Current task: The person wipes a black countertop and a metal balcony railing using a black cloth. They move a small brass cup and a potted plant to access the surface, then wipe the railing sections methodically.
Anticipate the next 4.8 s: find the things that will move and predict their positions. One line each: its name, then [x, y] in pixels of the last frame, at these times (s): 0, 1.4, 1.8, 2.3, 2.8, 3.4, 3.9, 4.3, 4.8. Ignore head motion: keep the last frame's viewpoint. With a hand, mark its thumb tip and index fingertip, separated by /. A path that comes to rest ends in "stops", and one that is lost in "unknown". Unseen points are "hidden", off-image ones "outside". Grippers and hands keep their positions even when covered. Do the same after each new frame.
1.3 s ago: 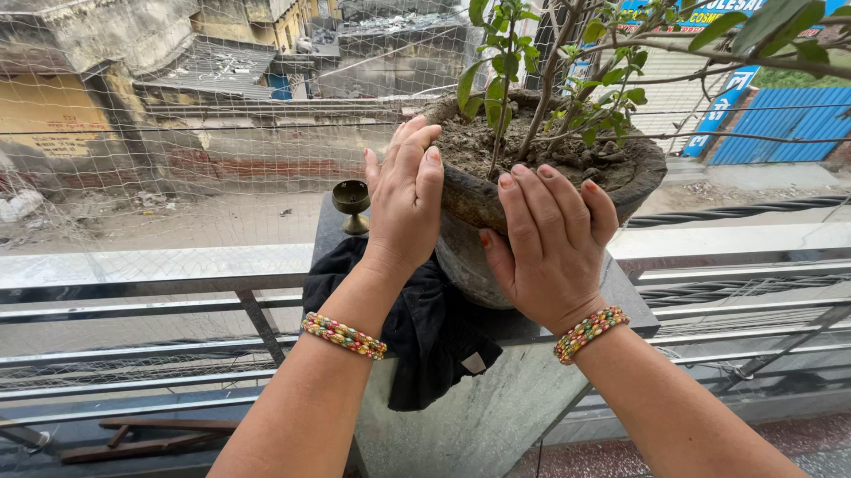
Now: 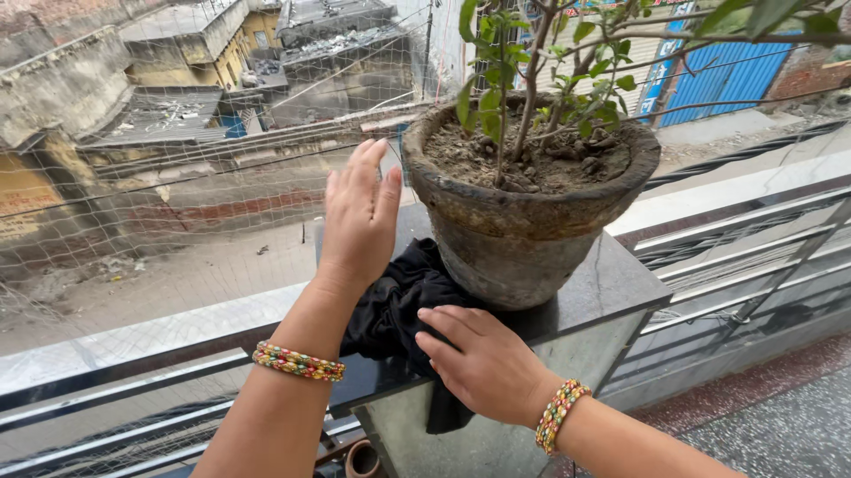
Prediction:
black cloth: [406, 319] [381, 262] [395, 272] [382, 330] [480, 373] [624, 330] [622, 314] [623, 311] [600, 306]
small brass cup: hidden [292, 222] [270, 243] [337, 217] [370, 272] [386, 275] [395, 271] [402, 272] [395, 270]
left hand: [394, 175]/[381, 145] [295, 238]/[292, 225] [273, 258]/[272, 245] [344, 229]/[341, 218] [380, 283]/[377, 273] [397, 303]/[347, 253] [405, 297]/[351, 259] [410, 298]/[361, 261] [401, 295]/[357, 261]
right hand: [437, 365]/[422, 337] [330, 263]/[350, 240] [378, 238]/[398, 219] [383, 353]/[377, 317] [517, 410]/[483, 368] [597, 295]/[587, 272] [563, 222]/[557, 209] [537, 200]/[533, 189] [547, 220]/[544, 205]

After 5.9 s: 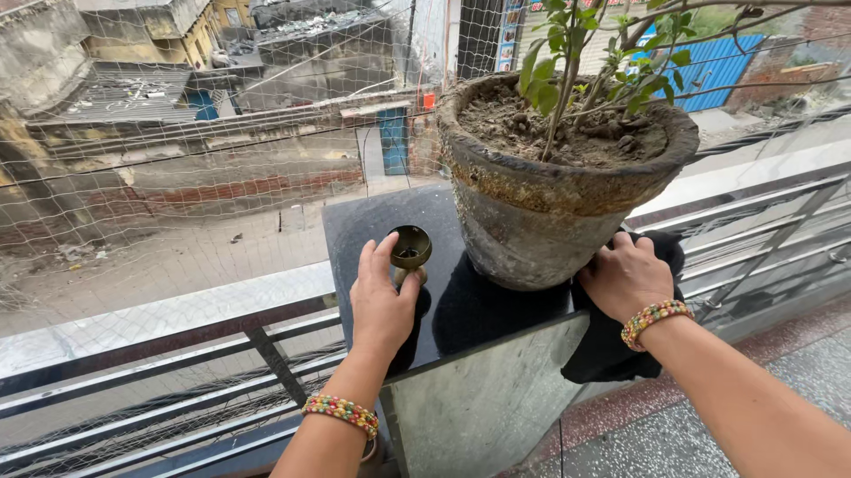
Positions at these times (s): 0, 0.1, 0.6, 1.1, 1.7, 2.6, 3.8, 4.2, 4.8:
black cloth: [618, 325] [617, 334] [554, 367] [411, 307] [391, 307] [387, 272] [467, 338] [639, 335] [585, 258]
small brass cup: [410, 254] [406, 253] [377, 246] [335, 227] [306, 213] [313, 232] [343, 249] [361, 260] [397, 261]
left hand: [418, 273]/[392, 234] [417, 272]/[395, 246] [387, 256]/[372, 248] [347, 241]/[329, 231] [314, 232]/[293, 217] [321, 251]/[302, 236] [355, 257]/[338, 248] [371, 270]/[355, 260] [407, 276]/[389, 259]
right hand: [582, 269]/[593, 257] [581, 278]/[592, 264] [506, 358]/[511, 340] [397, 370]/[377, 339] [323, 299]/[311, 274] [400, 199]/[409, 192] [464, 348]/[465, 324] [630, 221]/[644, 219] [562, 285]/[590, 233]

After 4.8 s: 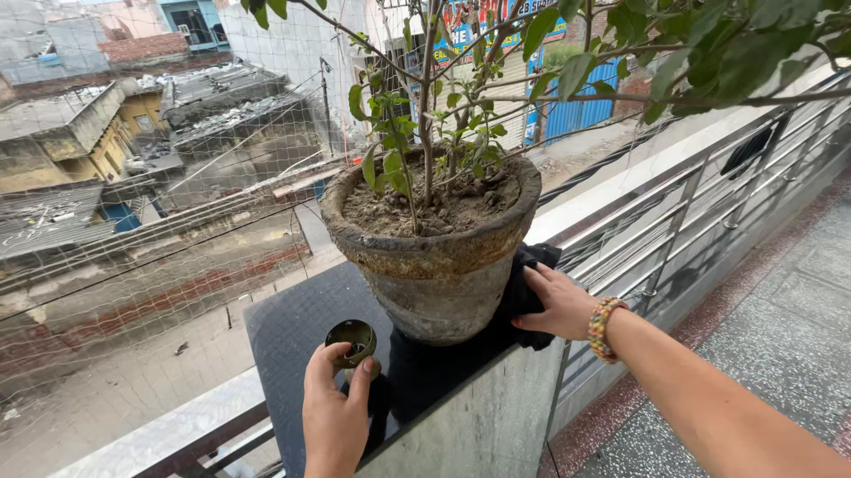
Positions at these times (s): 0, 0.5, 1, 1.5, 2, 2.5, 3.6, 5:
black cloth: [532, 292] [535, 278] [539, 264] [542, 250] [555, 295] [539, 352] [532, 304] [556, 303]
small brass cup: [352, 348] [348, 360] [349, 359] [359, 347] [362, 347] [364, 346] [373, 349] [375, 348]
left hand: [366, 361]/[344, 348] [368, 369]/[298, 341] [373, 369]/[313, 347] [382, 359]/[324, 329] [384, 357]/[335, 327] [386, 355]/[336, 327] [392, 360]/[349, 332] [383, 367]/[359, 347]
right hand: [518, 324]/[529, 267] [494, 279]/[488, 264] [471, 248]/[467, 234] [506, 280]/[516, 253] [513, 325]/[532, 290] [515, 353]/[526, 327] [485, 247]/[483, 237] [522, 308]/[528, 280]

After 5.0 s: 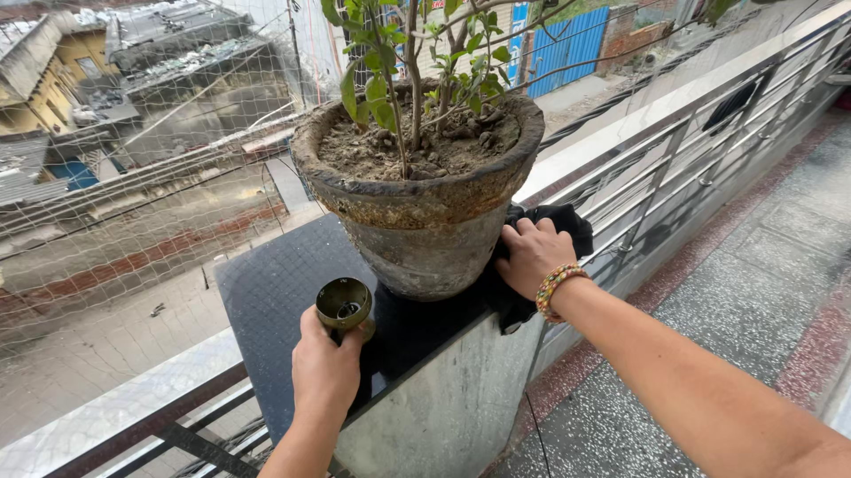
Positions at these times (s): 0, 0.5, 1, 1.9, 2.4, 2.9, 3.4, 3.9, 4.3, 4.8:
black cloth: [535, 259] [533, 244] [532, 245] [523, 242] [517, 242] [517, 242] [520, 231] [543, 245] [532, 300] [313, 362]
small brass cup: [344, 308] [367, 299] [375, 298] [364, 298] [368, 301] [372, 298] [371, 285] [361, 288] [350, 291] [201, 297]
left hand: [353, 327]/[328, 307] [375, 315]/[347, 297] [393, 309]/[354, 292] [379, 309]/[347, 300] [382, 313]/[348, 301] [387, 310]/[354, 298] [384, 295]/[355, 289] [375, 297]/[348, 291] [368, 298]/[340, 292] [240, 299]/[222, 290]
right hand: [500, 264]/[507, 235] [501, 223]/[511, 205] [511, 245]/[506, 211] [502, 240]/[495, 211] [493, 226]/[494, 206] [483, 215]/[486, 198] [496, 223]/[489, 204] [501, 250]/[512, 227] [489, 311]/[495, 290] [323, 415]/[287, 387]

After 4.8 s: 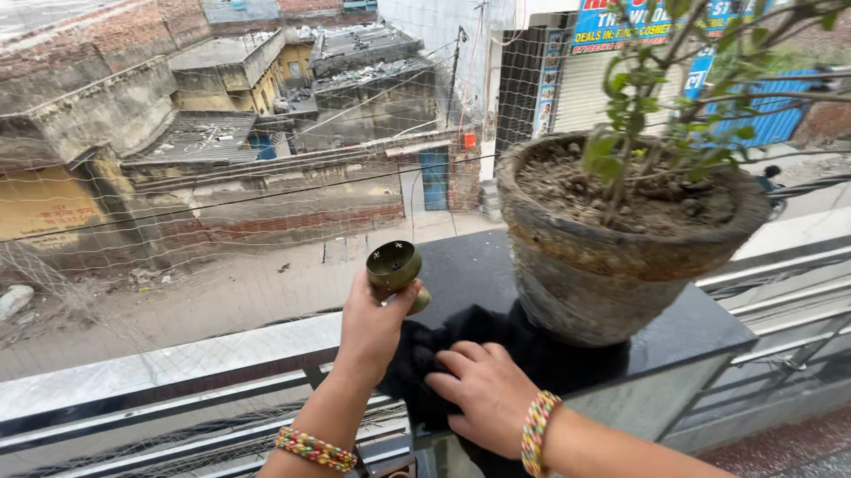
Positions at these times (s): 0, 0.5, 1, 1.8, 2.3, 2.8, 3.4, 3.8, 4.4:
black cloth: [459, 365] [406, 302] [462, 249] [458, 298] [475, 348] [505, 355] [513, 337] [467, 352] [530, 364]
small brass cup: [396, 274] [329, 270] [337, 277] [407, 251] [424, 260] [439, 275] stops
left hand: [417, 285]/[403, 272] [345, 277]/[336, 262] [345, 287]/[338, 266] [413, 262]/[406, 248] [430, 269]/[420, 260] [442, 286]/[427, 267] [445, 303]/[399, 266] [417, 333]/[394, 297] [415, 324]/[397, 306]
right hand: [454, 420]/[431, 379] [377, 284]/[371, 261] [473, 222]/[495, 214] [451, 285]/[466, 257] [493, 370]/[487, 331] [545, 381]/[527, 345] [552, 348]/[538, 303] [479, 379]/[463, 342] [561, 386]/[535, 346]

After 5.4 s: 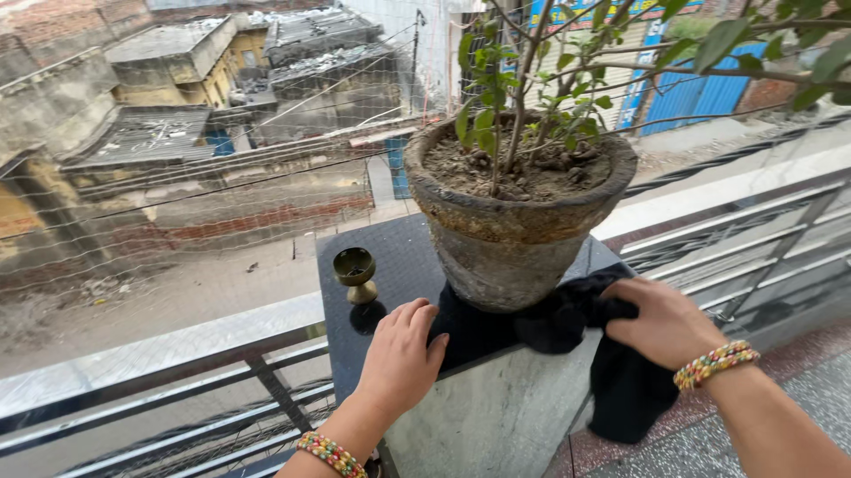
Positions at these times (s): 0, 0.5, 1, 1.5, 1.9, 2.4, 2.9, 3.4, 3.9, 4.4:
black cloth: [605, 339] [596, 323] [604, 311] [593, 297] [593, 303] [603, 311] [594, 311] [571, 356] [567, 367] [577, 315]
left hand: [444, 337]/[433, 308] [475, 340]/[448, 297] [479, 334]/[453, 295] [479, 333]/[455, 295] [479, 335]/[455, 295] [486, 338]/[460, 298] [482, 333]/[458, 301] [476, 339]/[453, 318] [455, 336]/[442, 309] [442, 339]/[426, 316]
right hand: [607, 327]/[606, 295] [574, 300]/[575, 261] [568, 253]/[559, 238] [545, 211]/[541, 193] [544, 228]/[539, 211] [564, 267]/[561, 249] [565, 290]/[571, 263] [544, 347]/[558, 323] [547, 355]/[549, 325] [549, 285]/[558, 267]

